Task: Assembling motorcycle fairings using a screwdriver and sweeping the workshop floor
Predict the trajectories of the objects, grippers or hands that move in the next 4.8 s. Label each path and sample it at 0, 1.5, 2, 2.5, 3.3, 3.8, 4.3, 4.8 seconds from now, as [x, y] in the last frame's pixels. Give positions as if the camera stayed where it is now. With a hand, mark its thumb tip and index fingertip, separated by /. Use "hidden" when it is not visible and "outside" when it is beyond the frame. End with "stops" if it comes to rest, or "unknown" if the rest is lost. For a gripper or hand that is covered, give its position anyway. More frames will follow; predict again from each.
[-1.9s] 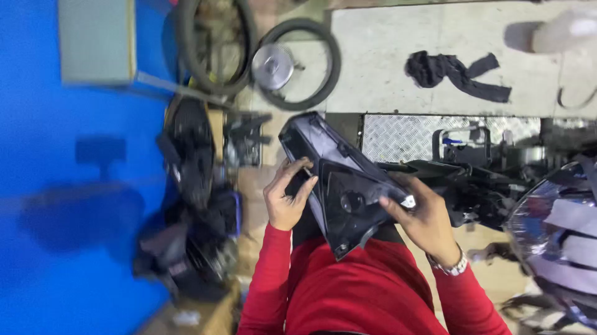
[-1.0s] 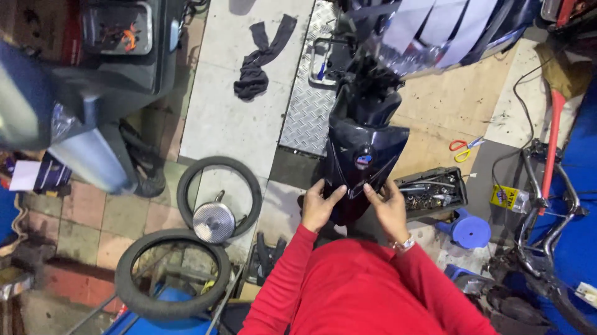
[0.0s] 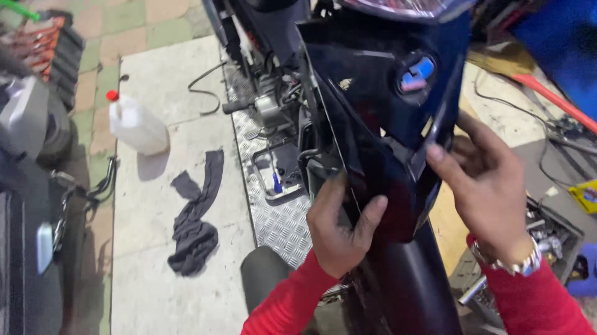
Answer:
dark blue front fairing panel: [387, 116] [397, 106] [396, 103] [381, 102] [405, 109] [386, 110] [383, 101] [382, 104]
left hand: [380, 197]/[361, 168] [378, 197]/[359, 157] [369, 189]/[353, 155] [366, 169]/[344, 128] [363, 147]/[351, 127] [346, 138]/[344, 123] [341, 141]/[344, 130] [338, 138]/[346, 130]
right hand: [430, 151]/[444, 111] [438, 117]/[437, 99] [441, 119]/[442, 100] [436, 114]/[443, 96] [455, 119]/[462, 109] [431, 112]/[450, 106] [406, 134]/[421, 130] [405, 125]/[416, 128]

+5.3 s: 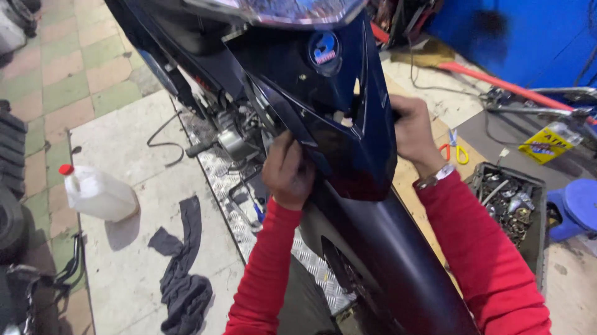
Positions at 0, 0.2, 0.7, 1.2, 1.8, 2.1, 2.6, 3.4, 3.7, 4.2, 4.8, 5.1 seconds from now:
dark blue front fairing panel: [328, 104] [327, 102] [330, 103] [326, 101] [350, 81] [336, 79] [330, 73] [328, 61] [337, 50] [348, 36] [349, 41] [349, 43]
motorcycle front wheel, fender and steering assembly: [378, 247] [378, 247] [378, 247] [376, 249] [376, 211] stops
left hand: [299, 147]/[304, 142] [301, 144]/[306, 143] [354, 161]/[312, 133] [333, 170]/[300, 155] [338, 153]/[302, 155] [338, 139]/[309, 148] [333, 144]/[308, 153] [328, 138]/[304, 137] [334, 123]/[304, 127] [334, 102]/[324, 106] [346, 116]/[323, 117] [364, 134]/[333, 129]
right hand: [358, 118]/[363, 109] [389, 91]/[378, 93] [382, 85]/[374, 89] [369, 108]/[361, 94] [392, 107]/[365, 108] [395, 89]/[373, 107] [400, 79]/[374, 98] [380, 76]/[363, 77] [380, 75]/[363, 78] [378, 69]/[367, 68] [376, 89]/[372, 89] [372, 130]/[377, 110]

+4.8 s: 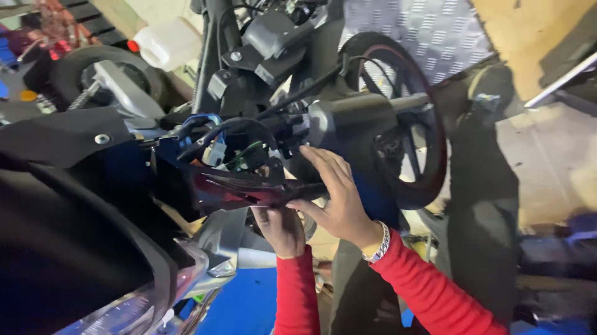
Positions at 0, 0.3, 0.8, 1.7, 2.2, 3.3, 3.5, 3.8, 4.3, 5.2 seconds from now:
dark blue front fairing panel: [238, 189] [242, 187] [294, 192] [267, 203] stops
motorcycle front wheel, fender and steering assembly: [368, 144] [368, 144] [368, 144] [364, 187] [353, 188] [358, 186] [365, 180] [361, 198] [361, 209] [361, 209]
left hand: [276, 199]/[261, 193] [299, 196]/[273, 199] [321, 188]/[305, 180] [346, 223]/[322, 189] [340, 228]/[316, 193] [402, 235]/[376, 213] [404, 224]/[380, 208] [412, 243]/[384, 219] [389, 270]/[382, 252] [385, 285]/[381, 268]
right hand: [285, 204]/[299, 152] [301, 204]/[312, 167] [322, 200]/[318, 177] [348, 230]/[359, 183] [351, 229]/[364, 183] [422, 271]/[424, 245] [442, 257]/[445, 233] [445, 264]/[450, 239] [425, 273]/[431, 250] [412, 289]/[419, 270]

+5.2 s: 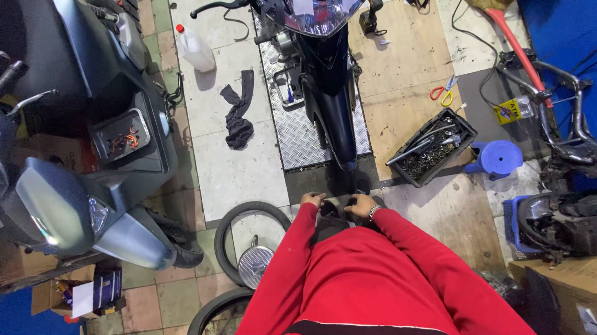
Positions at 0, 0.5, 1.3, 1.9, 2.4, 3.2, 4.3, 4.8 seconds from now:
blue-handled screwdriver: [289, 92] [289, 92] [289, 92] [289, 92] [289, 92] [289, 92] [275, 108] [276, 108]
motorcycle front wheel, fender and steering assembly: [338, 126] [338, 126] [341, 124] [366, 146] stops
left hand: [328, 194]/[322, 193] [337, 164]/[332, 164] [270, 154]/[295, 142] [184, 107]/[195, 107] [170, 41]/[180, 44] [231, 54]/[236, 61] [294, 95]/[296, 97] [302, 99]/[305, 99]
right hand: [342, 208]/[347, 200] [343, 184]/[346, 180] [316, 142]/[314, 140] [235, 121]/[242, 119] [221, 88]/[233, 91] [251, 92]/[256, 94] [270, 108]/[277, 111] [272, 109]/[277, 111]

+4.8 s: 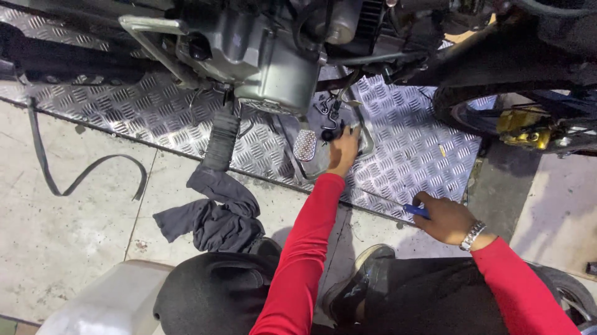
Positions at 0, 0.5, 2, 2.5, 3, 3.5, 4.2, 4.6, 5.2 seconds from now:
blue-handled screwdriver: [406, 207] [406, 206] [461, 276] [500, 291] outside outside hidden hidden hidden
left hand: [354, 134]/[358, 128] [311, 132]/[312, 133] [415, 146]/[416, 144] [473, 154]/[475, 151] outside unknown
right hand: [414, 219]/[415, 207] [413, 217]/[413, 205] [457, 303]/[465, 276] [495, 315]/[503, 285] outside outside unknown

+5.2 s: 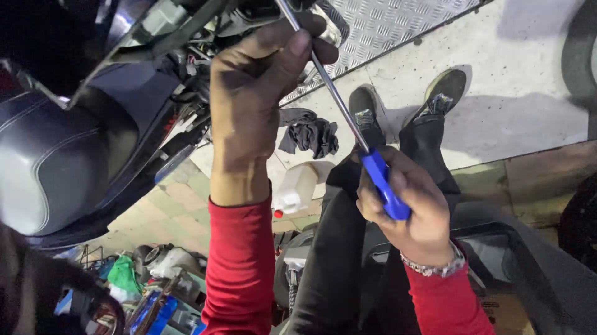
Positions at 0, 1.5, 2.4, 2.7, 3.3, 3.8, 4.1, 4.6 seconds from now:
blue-handled screwdriver: [359, 141] [352, 133] [342, 131] [347, 128] [347, 132] [349, 127] [344, 129] [345, 126]
left hand: [309, 41]/[318, 27] [304, 58]/[314, 46] [310, 49]/[303, 69] [308, 50]/[324, 42] [317, 46]/[283, 74] [307, 46]/[311, 42] [303, 47]/[319, 40] [303, 44]/[305, 74]
right hand: [391, 177]/[362, 165] [404, 199]/[414, 151] [370, 204]/[402, 165] [411, 196]/[368, 178] [359, 205]/[407, 182] [369, 193]/[396, 172] [390, 184]/[367, 186] [351, 182]/[376, 159]

